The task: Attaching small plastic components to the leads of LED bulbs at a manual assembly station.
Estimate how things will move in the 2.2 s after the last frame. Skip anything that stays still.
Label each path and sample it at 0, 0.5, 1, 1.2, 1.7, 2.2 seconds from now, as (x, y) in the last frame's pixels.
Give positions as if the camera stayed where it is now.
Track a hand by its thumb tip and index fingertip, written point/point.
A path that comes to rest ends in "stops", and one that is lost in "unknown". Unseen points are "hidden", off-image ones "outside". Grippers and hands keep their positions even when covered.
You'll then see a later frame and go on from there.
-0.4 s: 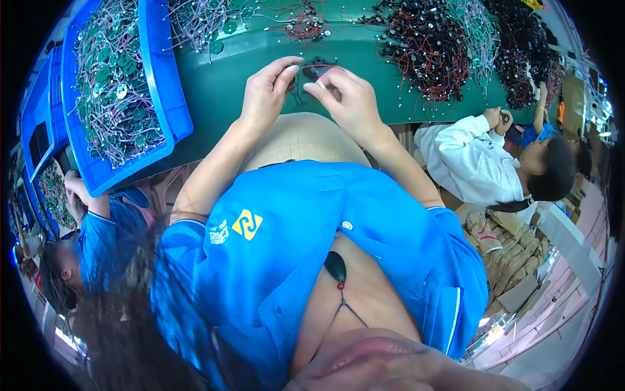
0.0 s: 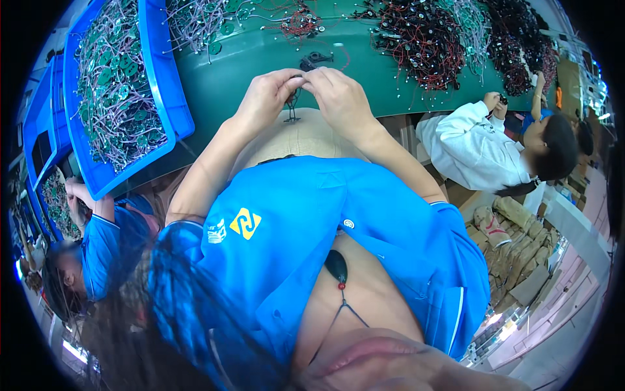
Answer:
left hand: (302, 79)/(304, 76) (285, 81)/(292, 68) (285, 81)/(295, 69) (290, 83)/(296, 71) (299, 88)/(300, 78) (296, 88)/(301, 80)
right hand: (311, 84)/(308, 78) (301, 87)/(302, 92) (301, 89)/(308, 93) (303, 89)/(310, 92) (306, 99)/(311, 96) (304, 101)/(312, 100)

